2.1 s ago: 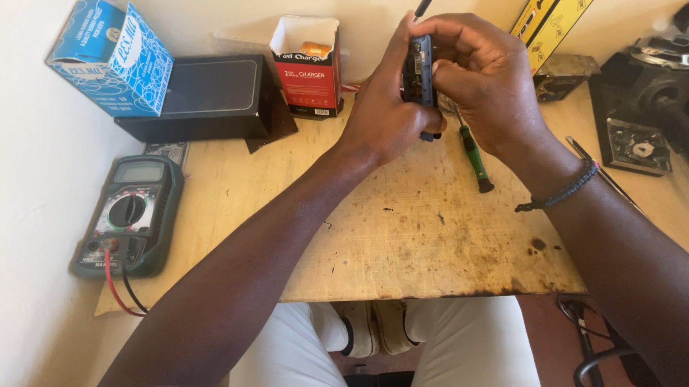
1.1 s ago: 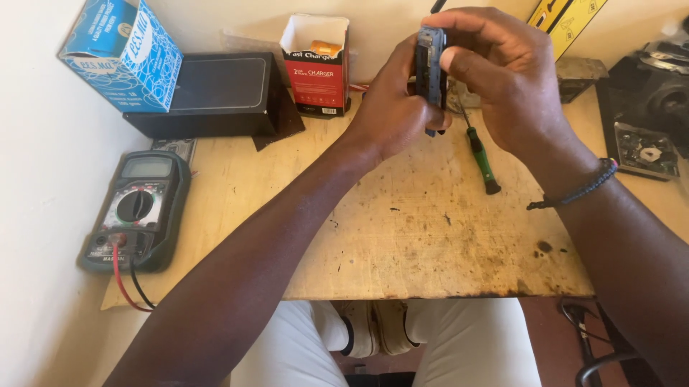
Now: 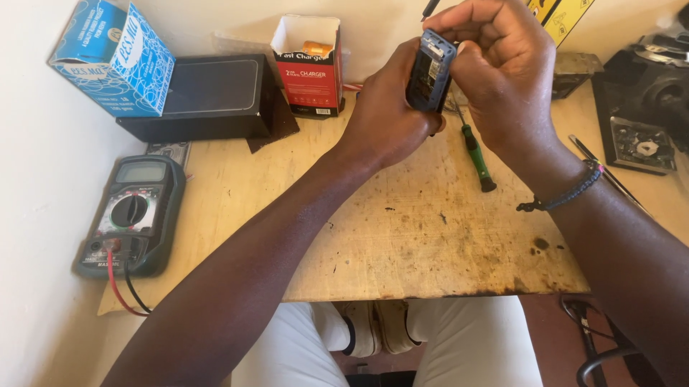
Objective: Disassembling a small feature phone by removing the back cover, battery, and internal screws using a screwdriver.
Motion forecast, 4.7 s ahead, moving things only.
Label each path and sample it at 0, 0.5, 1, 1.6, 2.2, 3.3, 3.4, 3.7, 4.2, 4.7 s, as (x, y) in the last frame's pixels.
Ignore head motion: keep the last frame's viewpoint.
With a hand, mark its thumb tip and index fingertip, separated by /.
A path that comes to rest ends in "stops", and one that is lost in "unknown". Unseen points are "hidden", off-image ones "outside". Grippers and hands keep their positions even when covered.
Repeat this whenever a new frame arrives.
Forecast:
blue feature phone body: (431, 73) (437, 78) (424, 80) (422, 65) (392, 33) (391, 35) (392, 34) (393, 37) (399, 58) (399, 60)
black phone front cover with keypad: hidden hidden (422, 88) (450, 67) (438, 69) (403, 102) (403, 104) (403, 105) (416, 109) (416, 109)
red phone battery: hidden hidden hidden hidden hidden (522, 110) (522, 110) (522, 110) (511, 127) (479, 120)
left hand: (440, 124)/(444, 50) (443, 128)/(446, 57) (446, 111)/(446, 80) (432, 67)/(448, 50) (385, 29)/(406, 7) (382, 31)/(410, 12) (383, 33)/(412, 11) (384, 35)/(412, 13) (388, 42)/(415, 27) (388, 34)/(417, 32)
right hand: (464, 51)/(439, 24) (470, 64)/(458, 34) (445, 36)/(425, 19) (468, 32)/(453, 7) (458, 72)/(465, 26) (400, 116)/(406, 84) (402, 121)/(401, 86) (408, 114)/(405, 87) (497, 123)/(535, 121) (480, 143)/(487, 102)

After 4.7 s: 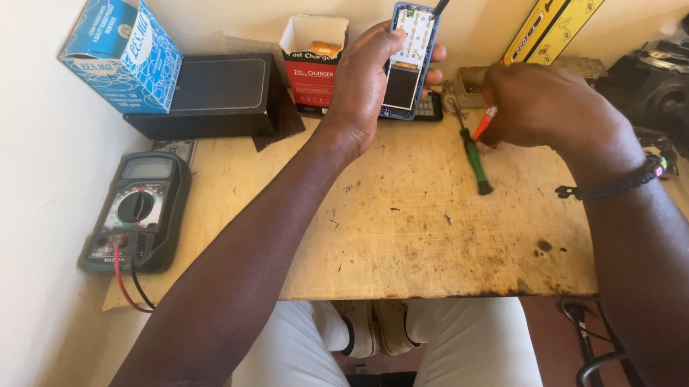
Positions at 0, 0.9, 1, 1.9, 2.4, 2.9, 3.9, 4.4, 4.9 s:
blue feature phone body: (407, 61) (410, 64) (409, 65) (418, 84) (437, 47) (396, 65) (403, 82) (407, 81) (402, 76)
red phone battery: (484, 123) (458, 118) (460, 116) (479, 100) (491, 91) (454, 102) (417, 83) (409, 91) (403, 91)
green and black screwdriver: (473, 156) (423, 146) (435, 157) (458, 188) stops
left hand: (396, 36)/(425, 34) (400, 36)/(419, 38) (400, 39)/(406, 13) (406, 22)/(430, 39) (404, 87)/(451, 32) (385, 19)/(412, 23) (391, 28)/(418, 49) (395, 28)/(427, 45) (385, 22)/(414, 39)
right hand: (484, 145)/(492, 105) (458, 125)/(413, 128) (456, 130)/(427, 147) (448, 61)/(432, 47) (455, 61)/(456, 64) (436, 103)/(425, 96) (421, 77)/(411, 56) (408, 84)/(410, 61) (402, 103)/(401, 65)

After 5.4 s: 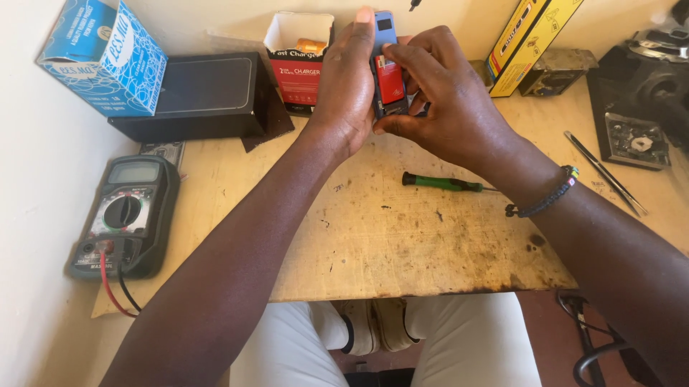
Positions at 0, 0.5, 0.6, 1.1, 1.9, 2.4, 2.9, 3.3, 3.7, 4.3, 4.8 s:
blue feature phone body: (388, 65) (396, 50) (400, 52) (411, 46) (404, 47) (401, 47) stops
red phone battery: (389, 80) (405, 55) (408, 56) (423, 35) hidden hidden hidden hidden hidden hidden hidden
left hand: (362, 14)/(395, 21) (387, 70)/(405, 11) (395, 78)/(408, 8) (406, 58)/(402, 6) (415, 54)/(417, 35) (412, 64)/(421, 47) (408, 63)/(419, 52) (411, 62)/(422, 49) (409, 73)/(422, 57) (411, 67)/(419, 53) (405, 74)/(418, 56)
right hand: (374, 126)/(384, 48) (395, 102)/(402, 24) (395, 107)/(404, 24) (405, 94)/(411, 22) (420, 96)/(401, 24) (420, 97)/(395, 34) (416, 98)/(396, 31) (415, 94)/(395, 38) (413, 96)/(395, 40) stops

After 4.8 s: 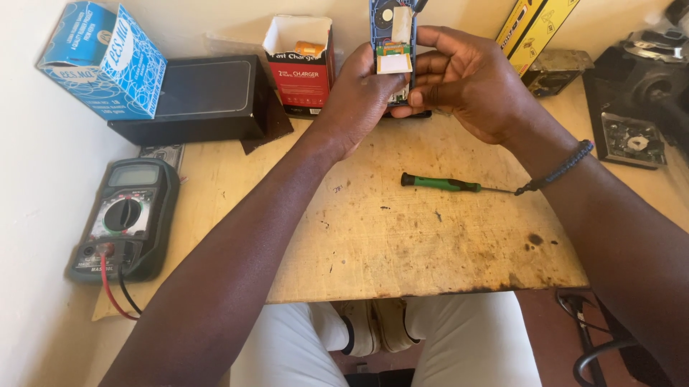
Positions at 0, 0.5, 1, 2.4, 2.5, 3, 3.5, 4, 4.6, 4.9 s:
blue feature phone body: (393, 52) (392, 53) (392, 52) (403, 59) (403, 59) (406, 70) (403, 80) (399, 112) (402, 126) (408, 123)
left hand: (402, 76)/(414, 58) (403, 74)/(412, 57) (407, 72)/(415, 54) (416, 79)/(427, 78) (419, 79)/(430, 77) (422, 89)/(431, 86) (403, 99)/(412, 95) (389, 122)/(406, 107) (387, 135)/(404, 124) (395, 130)/(410, 116)
right hand: (405, 98)/(389, 41) (406, 96)/(392, 56) (404, 93)/(393, 45) (424, 45)/(410, 43) (424, 47)/(410, 41) (423, 58)/(419, 60) (419, 70)/(418, 64) (416, 99)/(411, 92) (421, 111)/(416, 104) (427, 105)/(417, 100)

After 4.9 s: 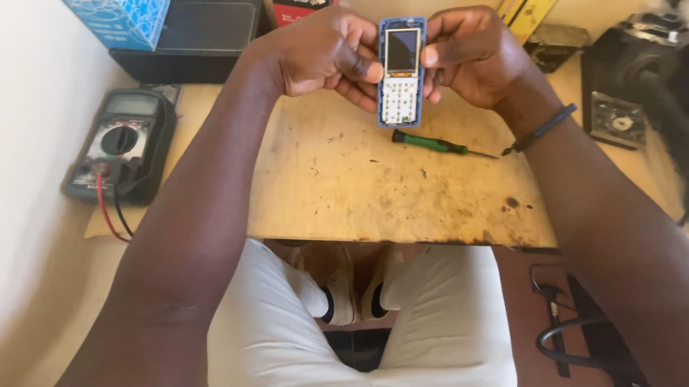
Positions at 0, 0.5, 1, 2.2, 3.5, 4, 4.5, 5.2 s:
blue feature phone body: (402, 73) (399, 68) (400, 60) (404, 34) (402, 26) stops
left hand: (387, 75)/(405, 67) (389, 69)/(403, 62) (389, 57)/(404, 55) (391, 7)/(409, 25) outside/(404, 19) stops
right hand: (421, 56)/(412, 53) (419, 54)/(415, 51) (420, 45)/(415, 41) (421, 20)/(416, 17) (425, 15)/(419, 10) stops

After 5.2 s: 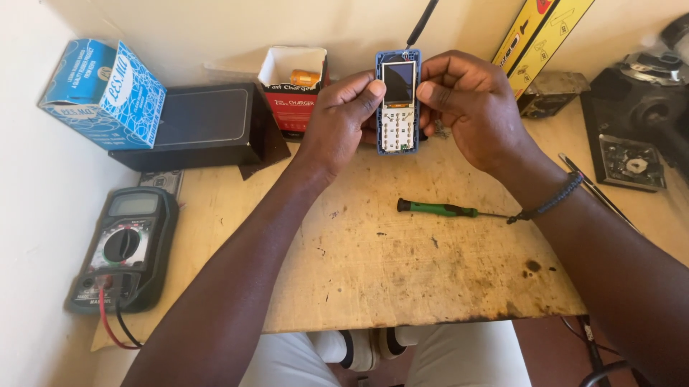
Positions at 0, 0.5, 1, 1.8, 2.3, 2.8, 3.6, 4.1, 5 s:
blue feature phone body: (397, 102) (398, 104) (396, 106) (396, 105) (399, 103) (399, 102) (399, 102) (397, 105) (384, 98)
left hand: (384, 84)/(397, 101) (384, 82)/(400, 102) (378, 79)/(399, 91) (378, 78)/(397, 95) (380, 80)/(401, 85) (381, 77)/(402, 81) (381, 77)/(402, 78) (381, 78)/(402, 90) (361, 56)/(412, 103)
right hand: (419, 90)/(413, 83) (420, 90)/(425, 49) (411, 110)/(403, 66) (418, 91)/(416, 74) (423, 87)/(421, 70) (421, 86)/(421, 69) (421, 88)/(421, 69) (421, 86)/(415, 76) (407, 95)/(400, 95)

